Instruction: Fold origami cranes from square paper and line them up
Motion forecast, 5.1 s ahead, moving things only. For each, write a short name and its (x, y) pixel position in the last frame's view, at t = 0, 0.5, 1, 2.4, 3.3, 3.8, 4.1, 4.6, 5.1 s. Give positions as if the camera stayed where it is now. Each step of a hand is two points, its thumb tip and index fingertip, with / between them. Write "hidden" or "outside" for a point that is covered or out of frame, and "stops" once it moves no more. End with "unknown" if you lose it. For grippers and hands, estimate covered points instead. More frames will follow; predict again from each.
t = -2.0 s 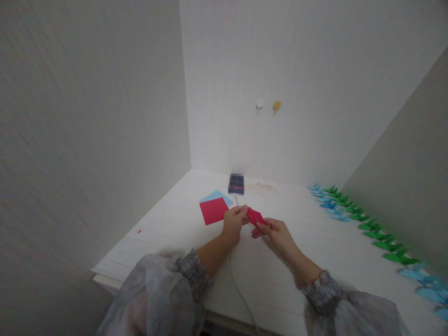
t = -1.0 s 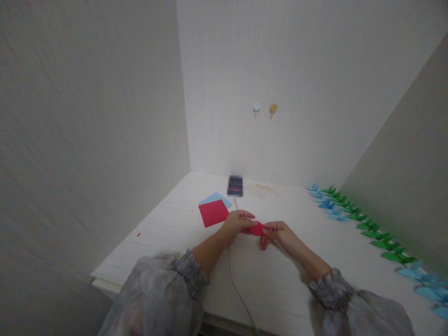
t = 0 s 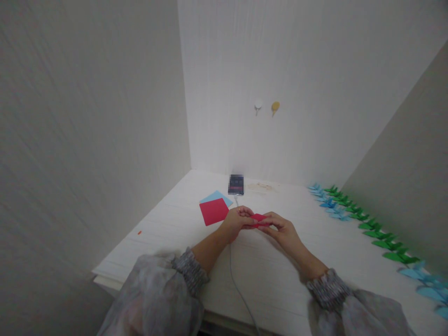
left hand: (258, 222)/(252, 215) (258, 223)/(253, 215) (258, 222)/(252, 215) (261, 221)/(259, 216) (260, 223)/(257, 218) (261, 224)/(259, 217) (261, 226)/(259, 219) (262, 230)/(261, 223) (263, 232)/(264, 223)
right hand: (260, 228)/(257, 224) (260, 226)/(259, 226) (262, 223)/(261, 226) (264, 220)/(266, 221) (262, 222)/(269, 205) (267, 223)/(270, 207) (268, 223)/(267, 209) (264, 228)/(266, 209) (267, 229)/(266, 214)

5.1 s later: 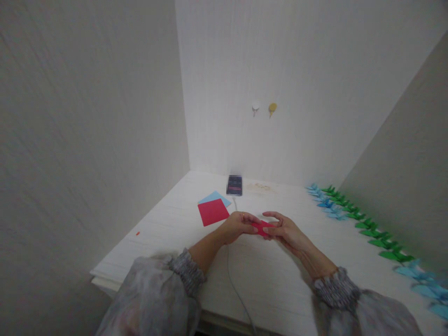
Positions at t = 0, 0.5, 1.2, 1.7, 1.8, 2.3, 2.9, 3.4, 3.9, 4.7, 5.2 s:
partly folded red paper crane: (261, 228) (258, 233) (250, 218) (254, 226) (254, 226) (255, 227) (256, 227) (258, 223) stops
left hand: (260, 232)/(261, 223) (257, 234)/(252, 216) (255, 219)/(251, 214) (258, 224)/(258, 220) (258, 224)/(256, 219) (257, 227)/(251, 216) (259, 229)/(255, 223) (258, 229)/(258, 221) (258, 228)/(256, 222) (257, 228)/(257, 226) (256, 226)/(253, 224)
right hand: (264, 229)/(263, 215) (260, 228)/(259, 227) (257, 226)/(257, 224) (261, 231)/(259, 229) (261, 231)/(259, 230) (260, 232)/(260, 233) (260, 226)/(261, 232) (261, 223)/(261, 228) (261, 223)/(263, 227) (260, 225)/(262, 228) (259, 221)/(260, 225)

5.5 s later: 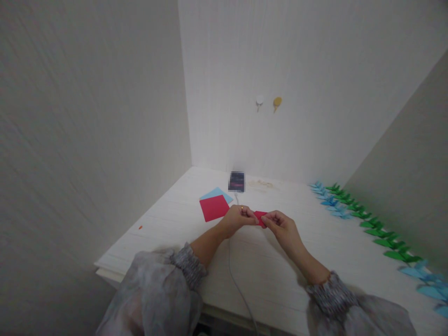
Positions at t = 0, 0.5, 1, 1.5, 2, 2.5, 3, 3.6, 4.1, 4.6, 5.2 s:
left hand: (259, 223)/(256, 220) (260, 223)/(256, 216) (260, 223)/(252, 213) (259, 224)/(248, 211) (262, 228)/(253, 214) (263, 227)/(261, 224) (260, 218)/(248, 208) (262, 225)/(250, 211) (260, 222)/(248, 210) (258, 216)/(254, 212) (257, 214)/(258, 215)
right hand: (262, 217)/(264, 220) (264, 217)/(274, 215) (265, 218)/(267, 212) (261, 221)/(264, 210) (267, 218)/(271, 209) (266, 222)/(267, 210) (262, 219)/(265, 208) (265, 214)/(262, 210) (278, 208)/(271, 206) (260, 216)/(260, 218) (260, 216)/(258, 218)

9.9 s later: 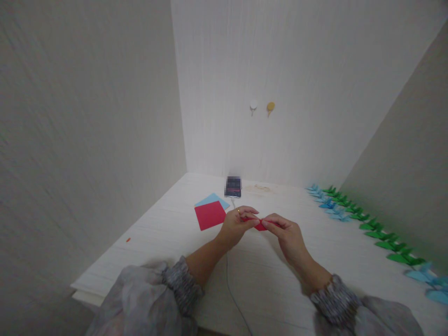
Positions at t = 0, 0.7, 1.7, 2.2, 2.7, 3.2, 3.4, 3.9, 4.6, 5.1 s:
partly folded red paper crane: (260, 225) (261, 225) (260, 224) (262, 224) (260, 215) (259, 224) (257, 218) (261, 223) stops
left hand: (260, 222)/(257, 213) (260, 220)/(253, 210) (261, 221)/(250, 207) (261, 221)/(251, 209) (256, 215)/(249, 204) (262, 225)/(258, 216) stops

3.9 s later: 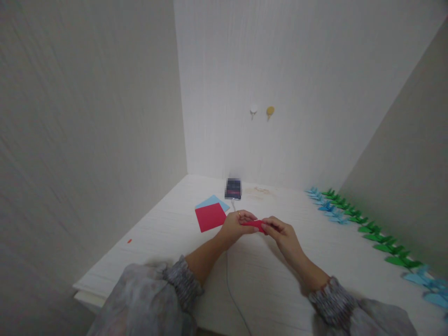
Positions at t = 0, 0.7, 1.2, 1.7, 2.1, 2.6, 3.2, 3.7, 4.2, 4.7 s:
left hand: (260, 230)/(256, 220) (259, 228)/(255, 223) (259, 229)/(255, 221) (259, 227)/(256, 220) (258, 227)/(256, 221) (258, 226)/(254, 218) (256, 223)/(255, 215) (256, 222)/(255, 214) (255, 219)/(254, 212) (260, 229)/(250, 211)

